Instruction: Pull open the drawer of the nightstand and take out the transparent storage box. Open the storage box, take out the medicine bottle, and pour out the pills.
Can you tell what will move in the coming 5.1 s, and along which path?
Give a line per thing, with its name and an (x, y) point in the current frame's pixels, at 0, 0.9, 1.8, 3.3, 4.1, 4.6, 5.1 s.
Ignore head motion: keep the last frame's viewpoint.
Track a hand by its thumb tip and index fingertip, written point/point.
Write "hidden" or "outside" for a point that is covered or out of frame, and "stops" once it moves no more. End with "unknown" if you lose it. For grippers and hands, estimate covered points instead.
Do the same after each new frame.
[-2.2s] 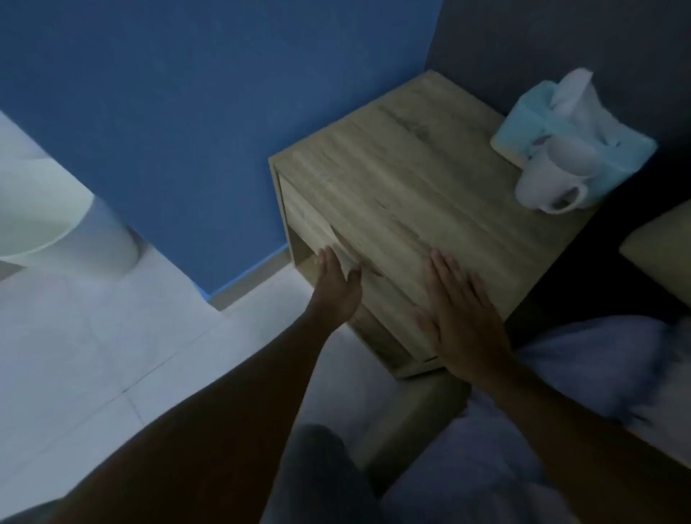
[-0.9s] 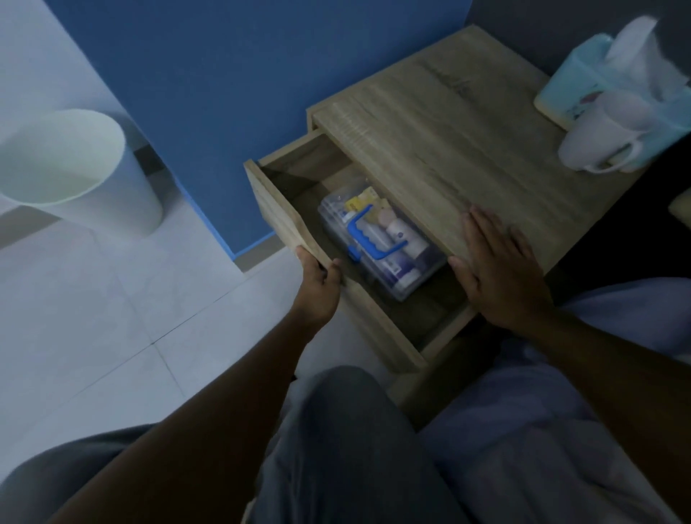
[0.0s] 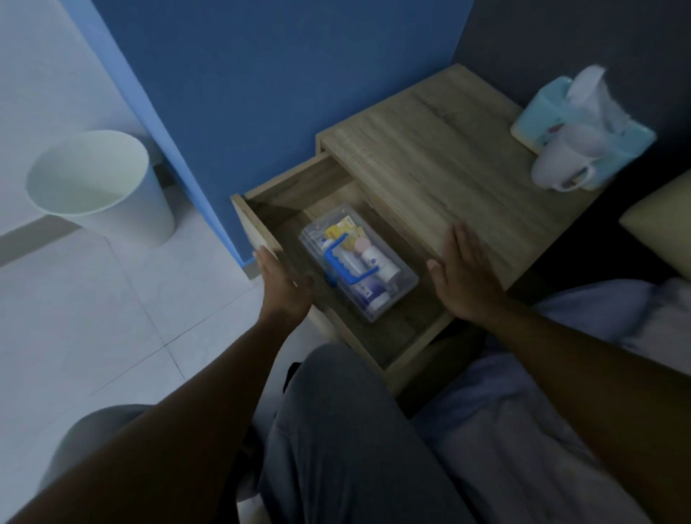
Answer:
wooden nightstand drawer: (340, 270) (363, 263) stops
transparent storage box with blue handle: (357, 263) (355, 262) (384, 139) (390, 118) (389, 115) (400, 119) (398, 120)
left hand: (317, 268)/(276, 235) (330, 231)/(318, 216) (346, 90)/(330, 84) (357, 143)/(359, 138) (365, 163)/(358, 113) (369, 165)/(373, 113) (381, 161)/(374, 115)
right hand: (433, 261)/(451, 226) (389, 274)/(418, 273) (435, 136)/(454, 141) (398, 140)/(439, 105) (417, 111)/(431, 74) (480, 104)/(538, 52) (429, 78)/(425, 61)

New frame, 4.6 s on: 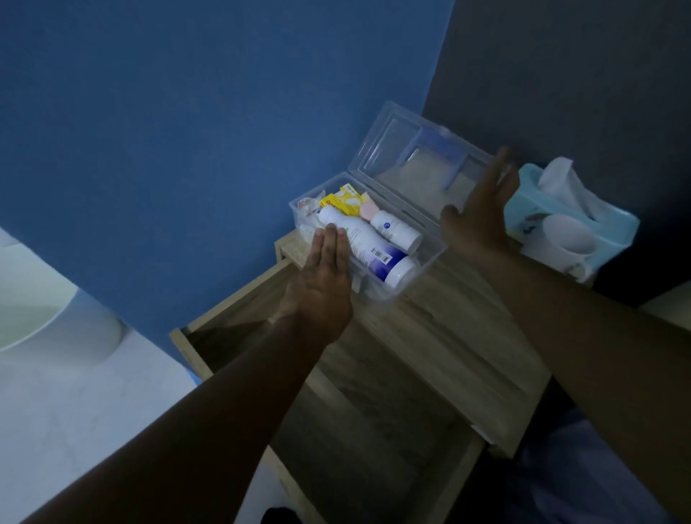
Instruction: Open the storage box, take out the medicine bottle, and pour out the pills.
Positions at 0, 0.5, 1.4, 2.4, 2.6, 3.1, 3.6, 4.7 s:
small clear pill bottle: hidden hidden (367, 203) (556, 322) (546, 315) (523, 315) (515, 326) (461, 320)
round pink bottle cap: (368, 210) (368, 210) (368, 197) (572, 311) (562, 299) (578, 319) (584, 282) (505, 355)
left hand: (339, 281)/(337, 226) (352, 277)/(339, 226) (354, 281)/(339, 226) (520, 296)/(571, 318) (519, 295)/(560, 308) (504, 304)/(546, 317) (486, 319)/(519, 310) (471, 324)/(459, 303)
right hand: (456, 207)/(509, 155) (397, 186)/(389, 168) (367, 205)/(367, 195) (571, 314)/(542, 288) (578, 345)/(553, 223) (561, 328)/(540, 275) (575, 295)/(545, 247) (495, 364)/(511, 335)

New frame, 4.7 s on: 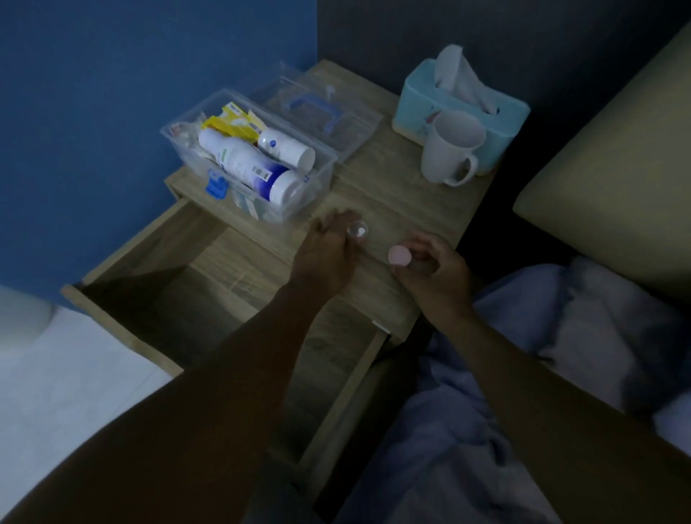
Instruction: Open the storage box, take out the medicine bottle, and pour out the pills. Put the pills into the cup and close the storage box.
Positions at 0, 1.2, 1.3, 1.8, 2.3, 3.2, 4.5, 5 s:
transparent storage box with blue handle: (250, 157) (250, 157) (250, 157) (250, 157) (250, 157) (250, 157) (239, 147) (226, 144)
white mug: (451, 148) (446, 146) (446, 147) (436, 147) (395, 185) (390, 190) stops
left hand: (363, 231)/(357, 215) (342, 286)/(332, 240) (342, 284)/(331, 239) (343, 283)/(330, 239) (342, 287)/(331, 241) (276, 282)/(264, 242) (207, 209)/(209, 155) (210, 215)/(191, 184)
right hand: (392, 266)/(406, 237) (437, 144)/(477, 107) (435, 150)/(475, 119) (417, 166)/(453, 109) (389, 212)/(400, 150) (345, 180)/(351, 119) (308, 70)/(330, 74) (257, 201)/(262, 161)

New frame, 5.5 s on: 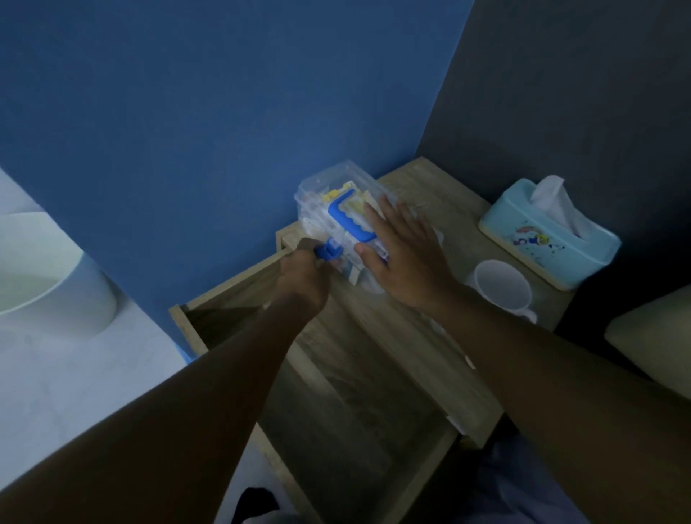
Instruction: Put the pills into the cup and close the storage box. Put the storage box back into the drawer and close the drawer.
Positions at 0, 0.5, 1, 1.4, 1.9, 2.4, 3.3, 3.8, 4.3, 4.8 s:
wooden nightstand drawer: (335, 389) (335, 389) (335, 389) (335, 389) (335, 389) (335, 389) (335, 389) (335, 389) (335, 389) (310, 389)
transparent storage box with blue handle: (362, 224) (362, 223) (360, 226) (361, 224) (354, 233) (313, 334) (300, 407) (301, 414) (276, 486) (276, 486)
left hand: (333, 254)/(322, 239) (342, 237)/(338, 237) (352, 287)/(330, 230) (319, 183)/(293, 167) (322, 204)/(296, 192) (264, 254)/(240, 242) (283, 348)/(268, 322) (287, 345)/(268, 313) (266, 420)/(197, 364) (293, 386)/(260, 352)
right hand: (362, 244)/(370, 204) (368, 239)/(368, 205) (374, 239)/(380, 202) (414, 220)/(443, 211) (423, 226)/(439, 242) (389, 302)/(401, 312) (370, 400)/(367, 408) (369, 408)/(384, 387) (402, 408)/(407, 353) (425, 398)/(413, 355)

